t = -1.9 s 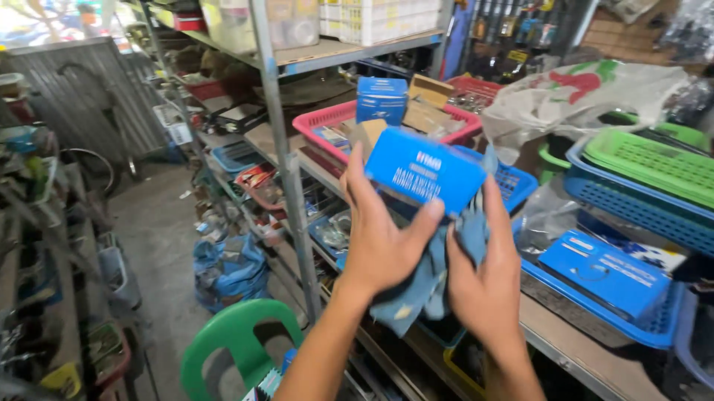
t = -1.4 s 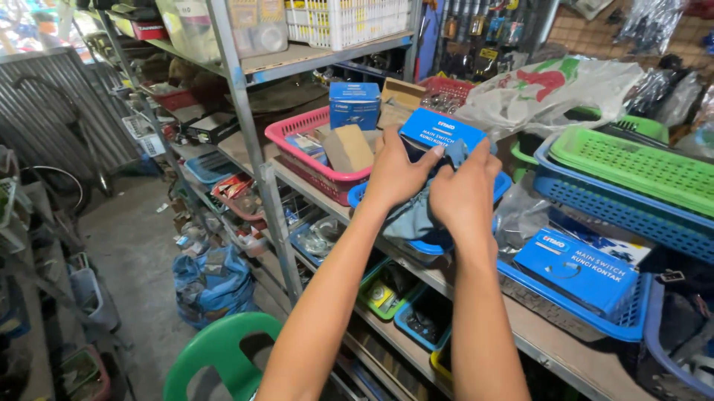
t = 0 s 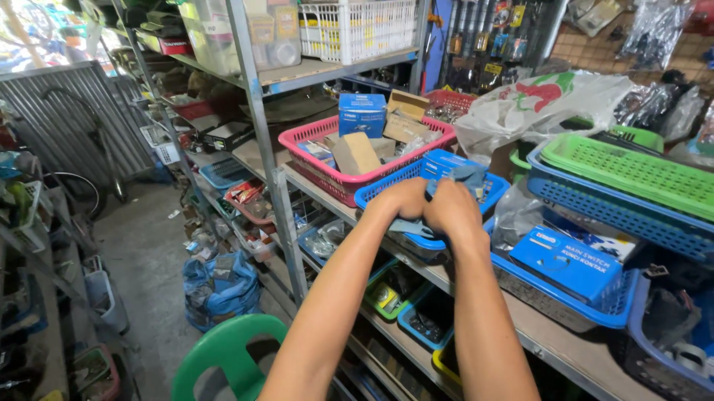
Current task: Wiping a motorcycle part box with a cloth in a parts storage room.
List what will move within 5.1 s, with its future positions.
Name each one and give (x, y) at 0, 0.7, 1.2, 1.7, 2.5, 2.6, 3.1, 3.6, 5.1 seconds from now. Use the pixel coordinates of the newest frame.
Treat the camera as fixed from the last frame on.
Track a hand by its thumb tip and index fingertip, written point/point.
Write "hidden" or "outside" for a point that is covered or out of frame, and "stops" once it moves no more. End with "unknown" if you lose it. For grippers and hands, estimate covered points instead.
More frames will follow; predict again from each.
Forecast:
blue main switch box: (452, 173) (436, 205) hidden hidden hidden hidden hidden hidden hidden
blue main switch box: hidden hidden (259, 369) (259, 369) (259, 369) (259, 369) (260, 388) outside (261, 389)
gray-blue cloth: (430, 217) (369, 249) (280, 397) outside (299, 400) (297, 399) outside outside outside
left hand: (427, 211)/(426, 202) (354, 264)/(355, 225) outside outside outside outside outside outside outside
right hand: (436, 205)/(441, 203) (364, 276)/(359, 225) (282, 377)/(273, 360) outside/(287, 395) outside/(303, 392) (303, 400)/(304, 387) outside/(309, 389) outside outside/(312, 396)

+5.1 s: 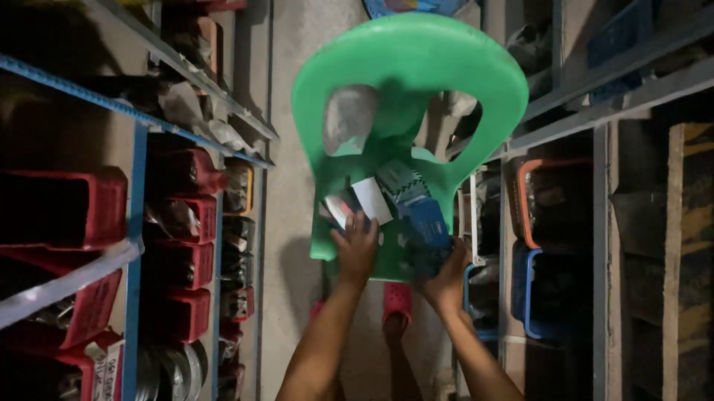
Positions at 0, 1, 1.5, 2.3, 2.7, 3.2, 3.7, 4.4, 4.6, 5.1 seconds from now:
blue main switch box: (425, 223) outside hidden hidden hidden hidden hidden hidden hidden hidden
gray-blue cloth: (428, 258) (422, 349) hidden outside hidden hidden hidden hidden hidden outside
small white and black box: (357, 206) (355, 233) hidden hidden hidden hidden hidden hidden hidden hidden
left hand: (368, 232)/(370, 217) (360, 293)/(368, 328) outside outside outside outside outside outside outside outside
right hand: (418, 266)/(450, 237) (413, 364)/(454, 308) unknown

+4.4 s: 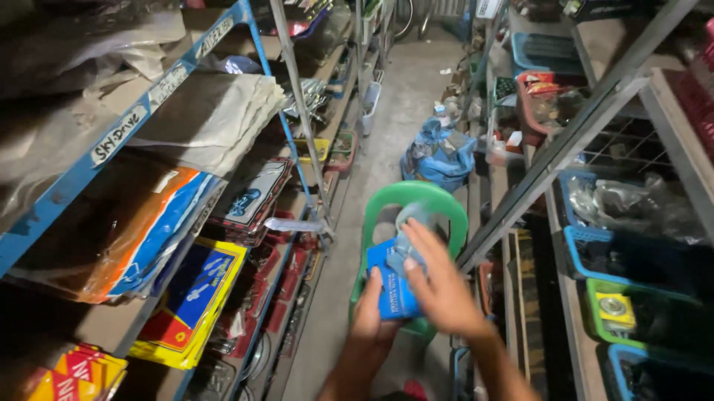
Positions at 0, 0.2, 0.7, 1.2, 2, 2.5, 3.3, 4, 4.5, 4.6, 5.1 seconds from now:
blue main switch box: (395, 278) (377, 259) (390, 254) (371, 252) (410, 282) (407, 283) (415, 272) (413, 293) (396, 265) (386, 257) (363, 288)
gray-blue cloth: (411, 243) (399, 267) (424, 281) (441, 278) (427, 279) (419, 294) (436, 262) (439, 293) (404, 271) (400, 269) (376, 277)
left hand: (372, 275)/(394, 270) (355, 265)/(379, 249) (353, 264)/(373, 246) (372, 279)/(361, 250) (385, 281)/(407, 258) (379, 282)/(409, 265) (409, 274)/(407, 246) (400, 292)/(394, 268) (382, 269)/(387, 249) (371, 260)/(380, 243) (366, 282)/(372, 252)
right hand: (409, 266)/(403, 230) (404, 307)/(394, 271) (436, 268)/(419, 244) (472, 283)/(452, 296) (429, 291)/(428, 241) (419, 300)/(431, 247) (427, 287)/(444, 248) (442, 280)/(437, 252) (401, 296)/(407, 256) (390, 298)/(396, 260) (376, 270)/(379, 242)

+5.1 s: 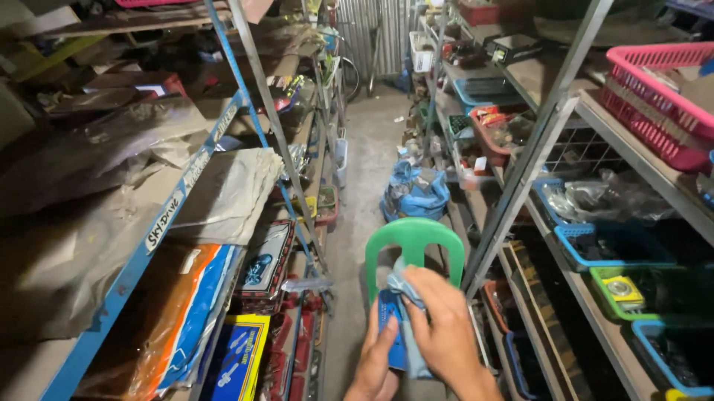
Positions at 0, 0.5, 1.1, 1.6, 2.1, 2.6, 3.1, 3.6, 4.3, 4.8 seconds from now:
blue main switch box: (395, 329) (412, 321) (444, 301) (448, 324) (423, 329) (381, 310) (384, 329) (430, 322) (440, 330) (413, 322)
gray-blue cloth: (411, 312) (436, 328) (469, 289) (465, 303) (427, 307) (421, 309) (395, 336) (500, 247) (457, 309) (413, 289)
left hand: (393, 323)/(387, 292) (398, 309)/(404, 289) (419, 299)/(428, 287) (427, 311)/(426, 303) (401, 312)/(403, 299) (357, 304)/(379, 294) (364, 312)/(389, 302) (405, 311)/(426, 303) (419, 314)/(426, 299) (392, 306)/(403, 288)
right hand: (408, 306)/(403, 277) (432, 300)/(424, 261) (469, 329)/(458, 296) (472, 312)/(465, 274) (431, 302)/(423, 266) (448, 266)/(436, 236) (394, 332)/(390, 281) (515, 266)/(516, 219) (460, 336)/(445, 290) (422, 298)/(413, 258)

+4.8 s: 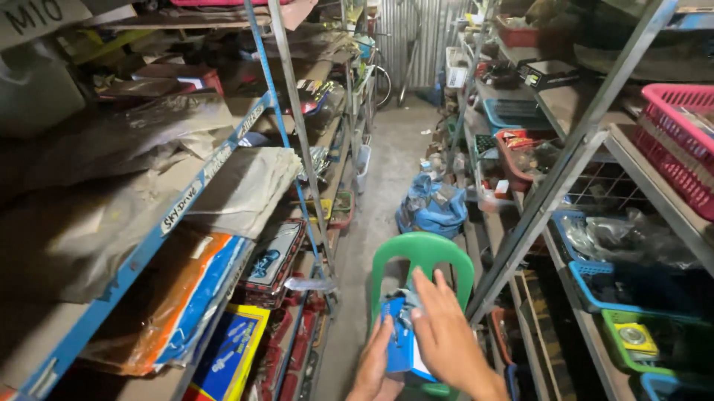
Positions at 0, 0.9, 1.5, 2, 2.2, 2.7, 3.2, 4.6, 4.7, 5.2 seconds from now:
blue main switch box: (406, 340) (398, 323) (445, 329) (434, 330) (436, 327) (389, 332) (390, 319) (402, 323) (383, 305) (371, 309)
gray-blue cloth: (409, 306) (407, 312) (458, 304) (447, 324) (453, 312) (409, 321) (409, 323) (417, 313) (402, 310) (389, 323)
left hand: (388, 320)/(402, 303) (384, 316)/(394, 302) (430, 319)/(430, 303) (417, 324)/(418, 313) (416, 314)/(421, 301) (375, 325)/(380, 313) (378, 315)/(387, 304) (386, 313)/(388, 301) (368, 301)/(376, 293) (354, 307)/(365, 298)
right hand: (417, 317)/(414, 276) (408, 338)/(407, 302) (468, 324)/(460, 292) (456, 342)/(452, 312) (460, 308)/(451, 282) (409, 310)/(408, 299) (411, 330)/(408, 310) (422, 306)/(420, 281) (411, 325)/(403, 302) (395, 330)/(393, 305)

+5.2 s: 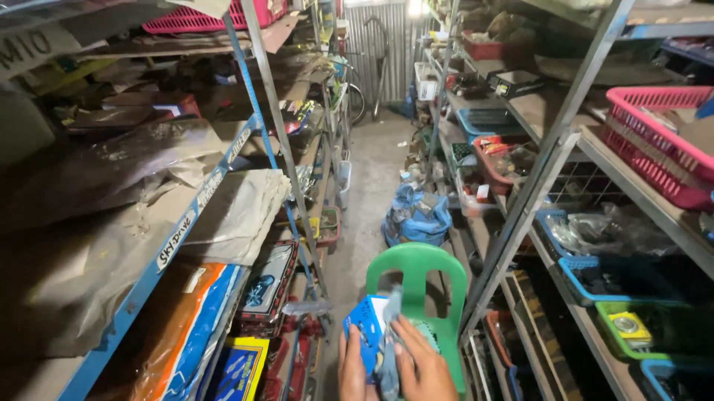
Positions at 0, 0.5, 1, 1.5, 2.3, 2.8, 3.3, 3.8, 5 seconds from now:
blue main switch box: (369, 332) (408, 341) (457, 347) (445, 340) (396, 329) (410, 327) (423, 333) (424, 337) (392, 359)
gray-blue cloth: (390, 345) (405, 355) (474, 334) (469, 326) (380, 357) (398, 344) (442, 343) (455, 341) (415, 357)
left hand: (351, 332)/(361, 320) (384, 334)/(409, 332) (437, 328)/(449, 310) (426, 329)/(442, 312) (363, 335)/(384, 325) (378, 332)/(396, 323) (397, 336)/(412, 327) (394, 332)/(412, 315) (374, 346)/(379, 331)
right hand: (398, 352)/(393, 326) (422, 371)/(414, 346) (487, 326)/(472, 293) (485, 326)/(468, 293) (389, 368)/(385, 338) (405, 362)/(402, 331) (451, 356)/(441, 333) (460, 370)/(455, 325) (422, 364)/(421, 329)

